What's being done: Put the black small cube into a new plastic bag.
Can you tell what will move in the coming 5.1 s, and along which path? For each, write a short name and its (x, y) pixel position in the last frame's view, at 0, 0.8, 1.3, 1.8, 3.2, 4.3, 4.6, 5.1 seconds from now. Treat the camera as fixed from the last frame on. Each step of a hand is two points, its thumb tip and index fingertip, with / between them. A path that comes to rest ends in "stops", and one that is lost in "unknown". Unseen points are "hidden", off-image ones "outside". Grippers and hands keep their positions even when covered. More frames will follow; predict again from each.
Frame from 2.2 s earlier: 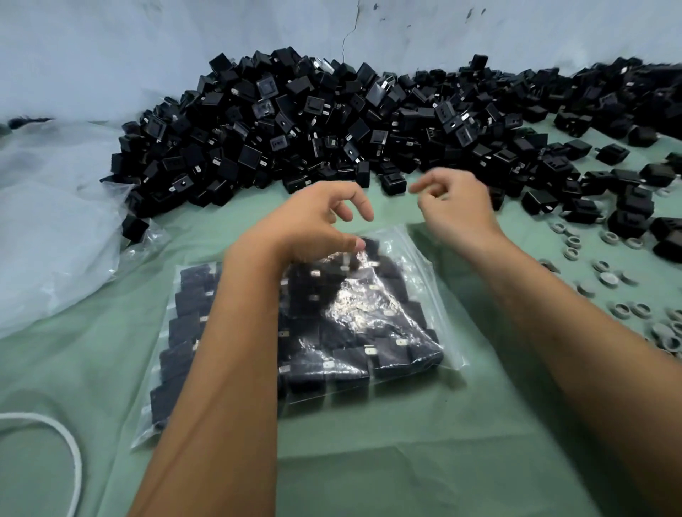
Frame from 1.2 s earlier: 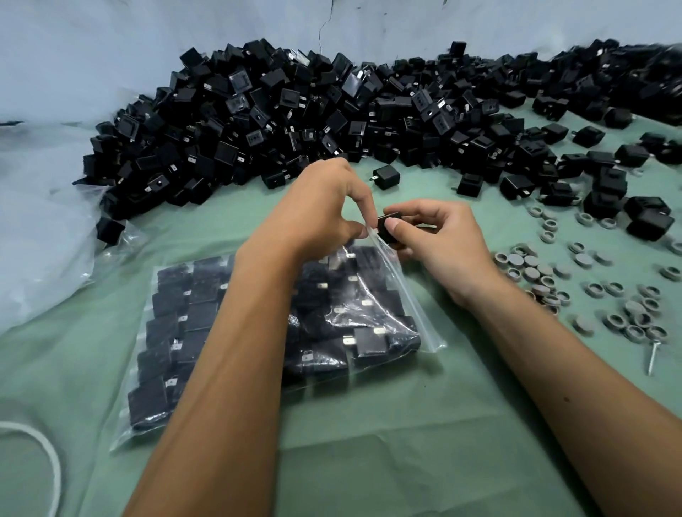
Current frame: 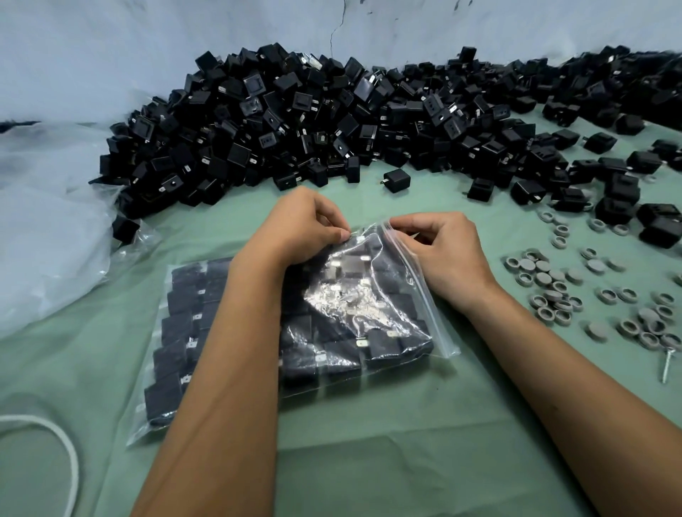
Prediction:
black cube charger: (396, 180) (418, 217) (431, 240) hidden hidden hidden hidden hidden
left hand: (345, 234)/(347, 238) (378, 235)/(421, 244) (401, 269)/(413, 260) (403, 265)/(412, 248) (403, 254)/(407, 243) (407, 246)/(413, 233) stops
right hand: (387, 230)/(390, 222) (403, 198)/(379, 172) (417, 249)/(432, 228) (383, 259)/(388, 235) (406, 272)/(410, 253) (378, 276)/(378, 246) (356, 297)/(362, 234) (375, 274)/(377, 242)

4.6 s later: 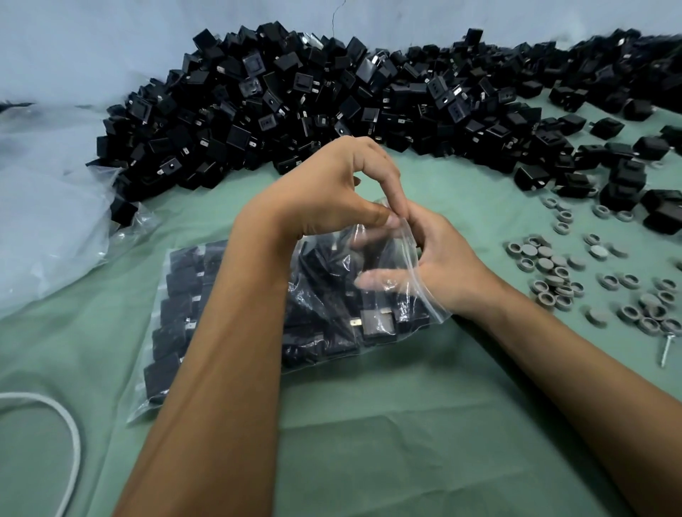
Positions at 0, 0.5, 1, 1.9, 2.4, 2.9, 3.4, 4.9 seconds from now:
black cube charger: hidden hidden hidden (438, 191) (377, 245) hidden hidden hidden
black cube charger: hidden hidden hidden (409, 179) (409, 179) (409, 179) (411, 193) hidden
right hand: (356, 279)/(363, 217) (376, 257)/(378, 225) (426, 193)/(425, 190) (400, 203)/(409, 193) (392, 256)/(392, 218) (370, 259)/(382, 222) (401, 207)/(392, 182) (380, 252)/(387, 221)

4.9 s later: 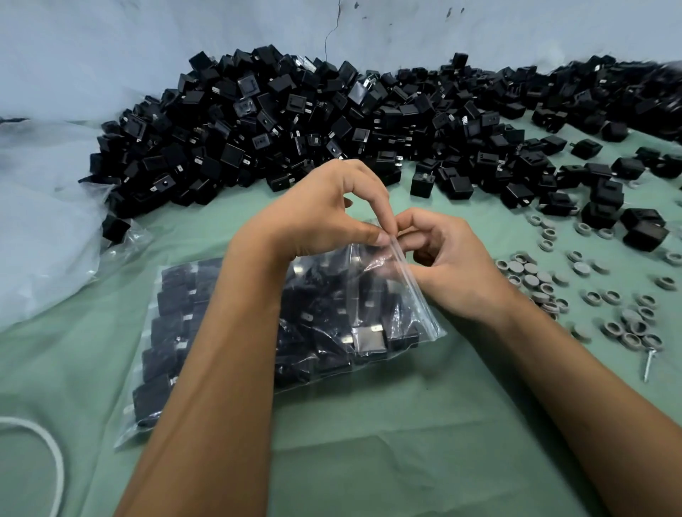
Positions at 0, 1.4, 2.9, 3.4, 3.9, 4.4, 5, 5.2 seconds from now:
black cube charger: (422, 184) (405, 209) hidden hidden hidden hidden hidden hidden
black cube charger: (388, 173) (388, 173) (388, 173) (388, 173) (388, 173) (358, 163) (396, 216) (371, 254)
right hand: (371, 271)/(378, 240) (406, 216)/(393, 203) (369, 244)/(368, 244) (365, 248)/(368, 233) (390, 212)/(395, 175) (356, 173)/(351, 162) (394, 227)/(395, 204) (371, 270)/(379, 236)

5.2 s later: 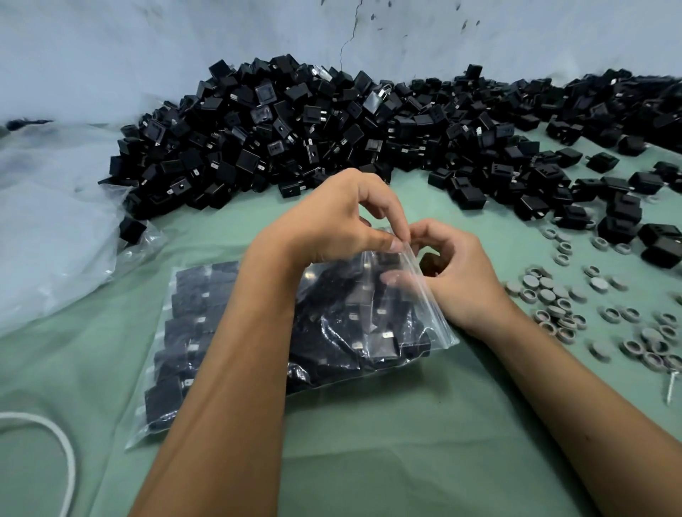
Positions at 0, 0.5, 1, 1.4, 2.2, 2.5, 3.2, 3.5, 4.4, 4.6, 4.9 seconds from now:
black cube charger: hidden hidden hidden hidden (411, 179) (397, 191) (384, 275) hidden hidden hidden hidden
right hand: (384, 279)/(393, 245) (382, 266)/(390, 250) (387, 251)/(385, 250) (422, 230)/(412, 236) (402, 190)/(410, 166) (388, 195)/(384, 178) (385, 283)/(383, 262) (383, 274)/(386, 252) (390, 247)/(387, 243) (401, 245)/(382, 250) (436, 223)/(427, 228)

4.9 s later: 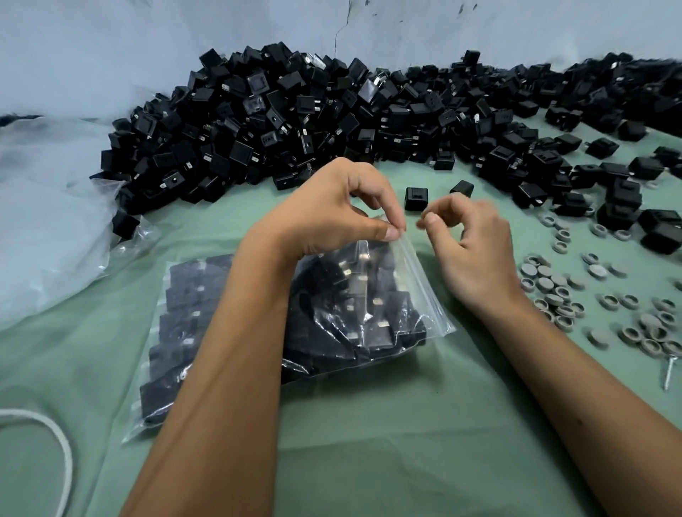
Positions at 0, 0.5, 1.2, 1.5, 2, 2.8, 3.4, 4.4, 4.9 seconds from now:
black cube charger: (416, 198) (416, 198) (408, 211) (384, 257) hidden hidden hidden hidden hidden
black cube charger: (461, 191) (436, 192) (433, 199) (431, 203) (431, 203) (431, 203) (426, 226) (427, 253) hidden
right hand: (432, 212)/(424, 218) (420, 226)/(427, 203) (393, 221)/(394, 200) (378, 273)/(390, 226) (372, 268)/(377, 247) (371, 254)/(382, 240) (408, 230)/(408, 215) (382, 246)/(389, 261) (370, 249)/(372, 260)

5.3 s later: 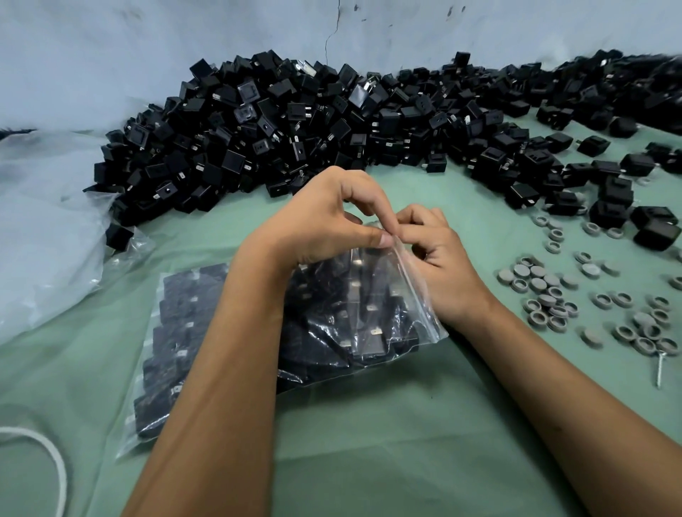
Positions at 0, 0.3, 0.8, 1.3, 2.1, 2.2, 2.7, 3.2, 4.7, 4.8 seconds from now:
black cube charger: hidden hidden hidden hidden (425, 229) (403, 234) (401, 237) hidden hidden hidden
black cube charger: hidden hidden hidden hidden (416, 192) (416, 192) (416, 192) (416, 192) (397, 211) (408, 216)
left hand: (392, 246)/(393, 235) (390, 256)/(394, 244) (381, 256)/(385, 247) (379, 254)/(383, 245) (381, 252)/(384, 241) (381, 252)/(384, 243) (384, 252)/(386, 241) (386, 248)/(390, 236) stops
right hand: (372, 241)/(366, 252) (407, 222)/(387, 222) (340, 200)/(310, 168) (351, 190)/(339, 180) (410, 236)/(401, 213) (392, 249)/(391, 215) (397, 251)/(396, 229) (389, 263)/(384, 245) (387, 223)/(381, 214) (390, 227)/(399, 213)

